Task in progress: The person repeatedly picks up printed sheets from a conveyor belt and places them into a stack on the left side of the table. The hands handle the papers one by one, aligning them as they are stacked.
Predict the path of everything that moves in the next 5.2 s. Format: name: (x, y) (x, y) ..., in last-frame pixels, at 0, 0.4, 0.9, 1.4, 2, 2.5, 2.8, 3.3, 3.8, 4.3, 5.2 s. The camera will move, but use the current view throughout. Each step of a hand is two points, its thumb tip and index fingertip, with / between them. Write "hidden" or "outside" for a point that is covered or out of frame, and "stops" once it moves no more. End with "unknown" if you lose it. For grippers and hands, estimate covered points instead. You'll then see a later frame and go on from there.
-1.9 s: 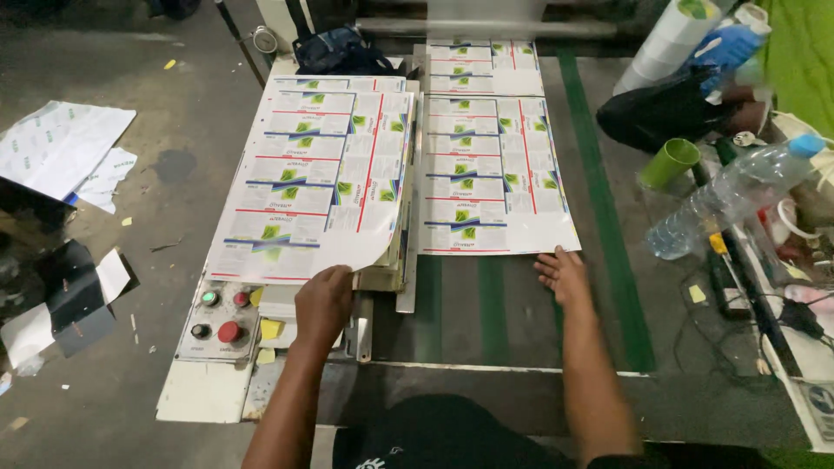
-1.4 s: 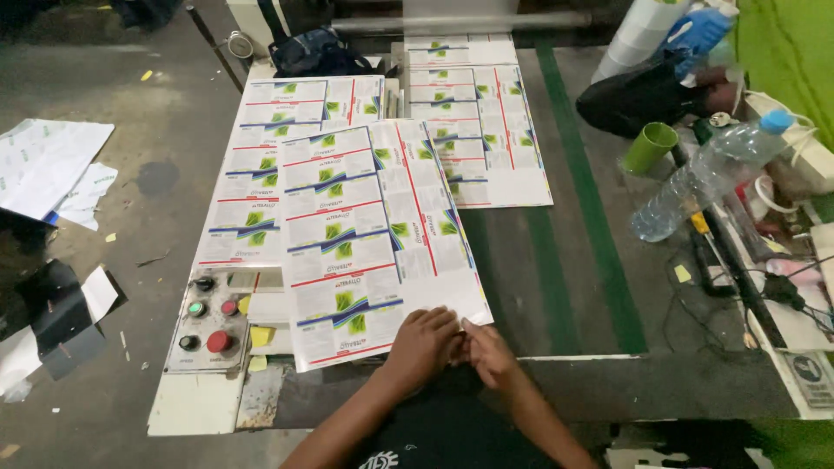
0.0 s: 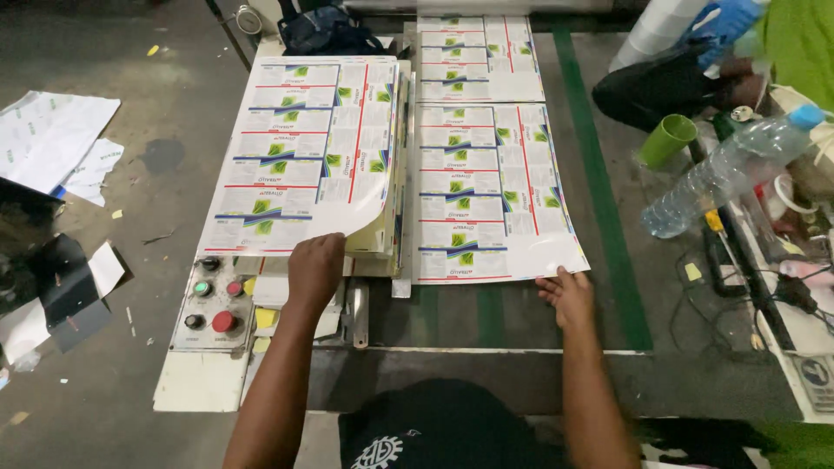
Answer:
printed label sheet: (493, 188) (465, 53) (465, 53) (465, 53) (465, 53) (465, 53) (465, 53) (465, 53) hidden hidden hidden
printed label sheet: (309, 152) (353, 197) (428, 229) (505, 241) (487, 214) (471, 90) stops
printed label sheet: hidden (303, 139) (303, 139) (310, 151) (311, 156) (355, 198) (394, 222) (480, 245) (506, 252) (493, 221) (492, 134)
printed label sheet: hidden hidden hidden hidden hidden (305, 138) (305, 138) (305, 138) (310, 152) (327, 171) (416, 238)
left hand: (338, 246)/(340, 244) (425, 297)/(425, 286) (408, 277)/(402, 257) (353, 267)/(344, 240) (349, 250)/(349, 242) (432, 301)/(429, 293) (474, 332)/(471, 311) (376, 267)/(346, 229) (349, 260)/(348, 244) (372, 270)/(372, 260) (447, 313)/(443, 294)
right hand: (562, 269)/(558, 266) (502, 306)/(497, 296) (533, 315)/(524, 315) (591, 348)/(588, 339) (568, 307)/(564, 303) (513, 322)/(508, 309) (497, 317)/(485, 320) (575, 340)/(570, 336) (590, 360)/(587, 357) (570, 317)/(565, 315) (521, 327)/(510, 333)

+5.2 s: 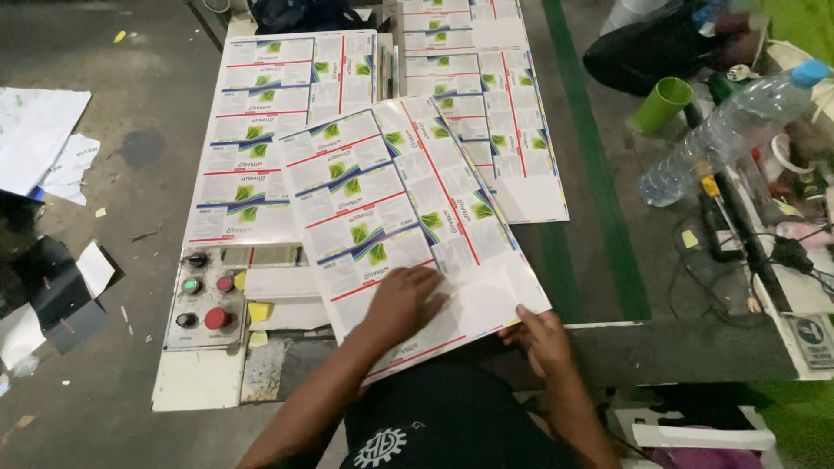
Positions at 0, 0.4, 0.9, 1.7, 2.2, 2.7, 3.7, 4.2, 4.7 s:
printed label sheet: (404, 231) (474, 229) (503, 237) (463, 41) stops
printed label sheet: (289, 128) (289, 128) (294, 139) (310, 178) (381, 228) (449, 234) (488, 223) (478, 73) (478, 73)
printed label sheet: hidden hidden hidden hidden (291, 125) (291, 125) (307, 160) (324, 188) (388, 222)
left hand: (444, 300)/(438, 281) (364, 256)/(342, 225) (337, 252)/(338, 240) (371, 272)/(368, 268) (479, 328)/(474, 314) (372, 252)/(363, 232) (360, 253)/(358, 246) (397, 284)/(395, 277) (464, 317)/(458, 297)
right hand: (518, 309)/(507, 315) (579, 317)/(572, 317) (593, 336)/(587, 332) (567, 298)/(569, 288) (489, 317)/(480, 305) (558, 314)/(550, 314) (576, 319)/(571, 313) (553, 309)/(551, 295) (502, 314)/(491, 318)

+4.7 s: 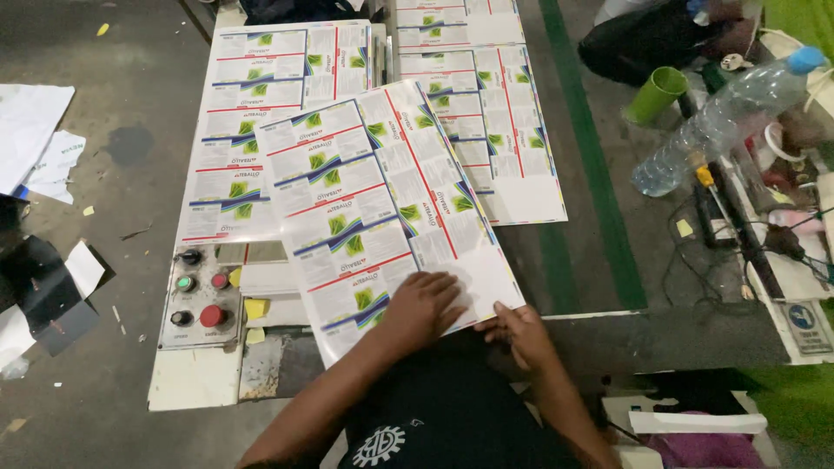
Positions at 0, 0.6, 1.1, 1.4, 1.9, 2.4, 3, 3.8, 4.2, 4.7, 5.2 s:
printed label sheet: (382, 215) (480, 222) (498, 229) (495, 214) (485, 150) (485, 150) (485, 150) (485, 150) (485, 150) (485, 150) hidden
printed label sheet: (281, 120) (283, 128) (285, 129) (288, 129) (325, 181) (391, 216) (481, 219) (489, 208) (471, 25) stops
printed label sheet: hidden hidden hidden hidden hidden (282, 123) (278, 126) (305, 152) (308, 161) (382, 224) (454, 227)
left hand: (460, 310)/(454, 290) (356, 259)/(333, 226) (336, 247)/(330, 227) (327, 231)/(327, 227) (389, 274)/(386, 268) (455, 309)/(453, 287) (350, 254)/(324, 222) (356, 247)/(353, 242) (368, 259)/(364, 248) (480, 323)/(473, 308) (361, 245)/(356, 230)
right hand: (497, 306)/(487, 311) (583, 319)/(578, 315) (589, 331)/(583, 329) (574, 312)/(569, 308) (544, 303)/(542, 290) (505, 308)/(498, 311) (587, 315)/(583, 310) (574, 314)/(571, 311) (564, 286)/(564, 278) (492, 311)/(486, 312) (557, 307)/(551, 304)

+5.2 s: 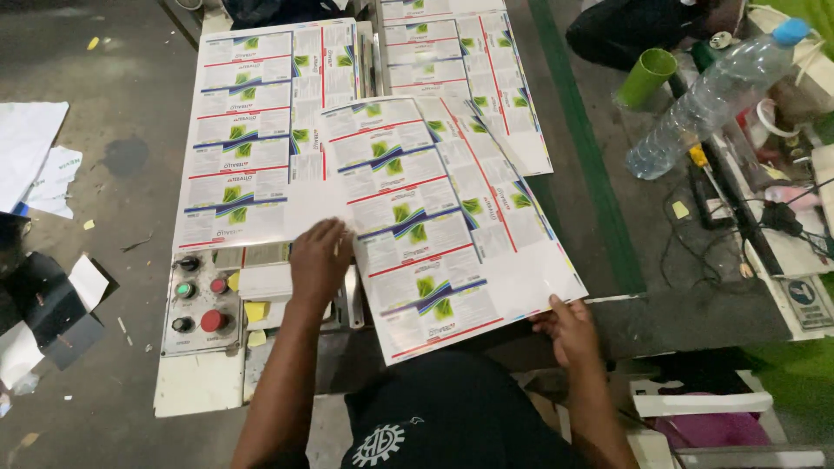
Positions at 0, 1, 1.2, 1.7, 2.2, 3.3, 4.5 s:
printed label sheet: (440, 223) (480, 209) (474, 190) (459, 130) stops
printed label sheet: (274, 128) (288, 155) (290, 160) (341, 206) (417, 227) (486, 218) (427, 24)
printed label sheet: hidden hidden hidden (266, 122) (266, 122) (289, 156) (394, 231)
left hand: (354, 244)/(348, 230) (337, 244)/(334, 239) (344, 248)/(340, 241) (434, 293)/(430, 284) (406, 266)/(404, 248) (338, 244)/(337, 234) (416, 277)/(409, 256)
right hand: (553, 297)/(548, 294) (568, 300)/(564, 296) (558, 271)/(554, 268) (504, 295)/(496, 282) (533, 292)/(527, 287) (570, 301)/(567, 295) (517, 294)/(507, 298)

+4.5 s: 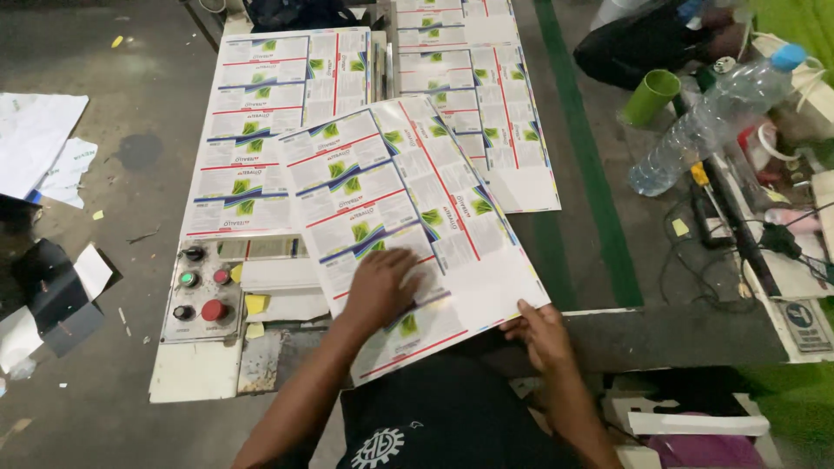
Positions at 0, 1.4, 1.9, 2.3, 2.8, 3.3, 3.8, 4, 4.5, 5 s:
printed label sheet: (403, 232) (472, 203) (432, 56) (432, 56) (432, 56) (432, 56) (432, 56) (432, 56) (432, 56) hidden
printed label sheet: (284, 124) (301, 162) (337, 206) (391, 230) (484, 223) (491, 228) (471, 200) (441, 47) stops
printed label sheet: hidden hidden (276, 124) (276, 124) (284, 126) (290, 145) (309, 168) (319, 180) (379, 223) (477, 222)
left hand: (420, 281)/(414, 260) (348, 250)/(346, 247) (428, 300)/(425, 292) (437, 296)/(433, 278) (345, 248)/(316, 217) (326, 235)/(325, 231) (363, 255)/(359, 252) (379, 271)/(375, 265) (471, 326)/(461, 310) (363, 243)/(339, 211)
right hand: (519, 304)/(509, 307) (565, 291)/(561, 289) (506, 306)/(502, 293) (510, 304)/(507, 292) (584, 317)/(584, 306) (591, 334)/(592, 324) (567, 291)/(565, 285) (565, 304)/(563, 295) (493, 310)/(487, 307) (573, 313)/(570, 307)

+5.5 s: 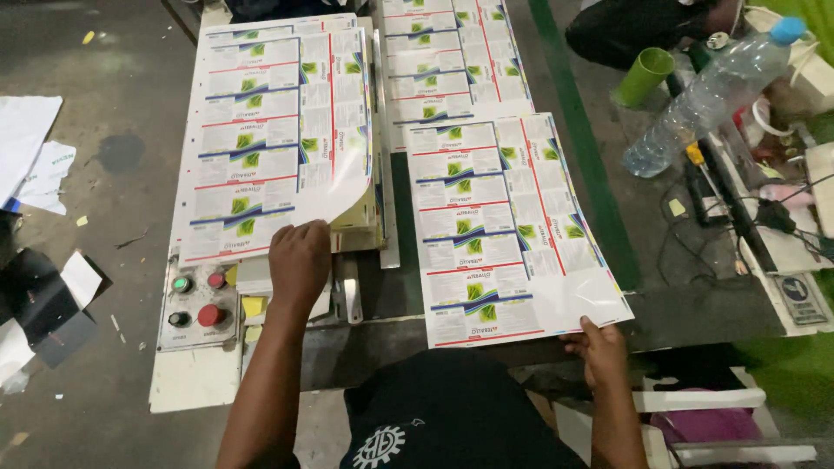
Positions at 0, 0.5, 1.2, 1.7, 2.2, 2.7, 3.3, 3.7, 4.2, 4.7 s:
printed label sheet: (504, 225) (485, 216) (447, 47) (447, 47) (447, 47) (447, 47) (447, 47) (447, 47) (447, 47) hidden
printed label sheet: (281, 139) (297, 166) (340, 209) (404, 230) (490, 220) (501, 222) (475, 183) (464, 145) stops
printed label sheet: hidden hidden (269, 118) (269, 118) (272, 129) (289, 152) (293, 168) (342, 217) (398, 241) (487, 231)
left hand: (324, 234)/(326, 230) (352, 253)/(348, 255) (434, 287)/(429, 282) (415, 273)/(412, 258) (357, 255)/(327, 217) (337, 234)/(334, 232) (355, 254)/(352, 253) (433, 307)/(430, 298) (417, 293)/(414, 277) (330, 250)/(309, 220)
right hand: (584, 319)/(579, 314) (557, 301)/(551, 299) (504, 294)/(496, 282) (523, 291)/(518, 286) (579, 304)/(576, 297) (582, 316)/(578, 311) (553, 266)/(553, 260) (499, 305)/(493, 292) (512, 300)/(506, 295) (578, 322)/(575, 315)

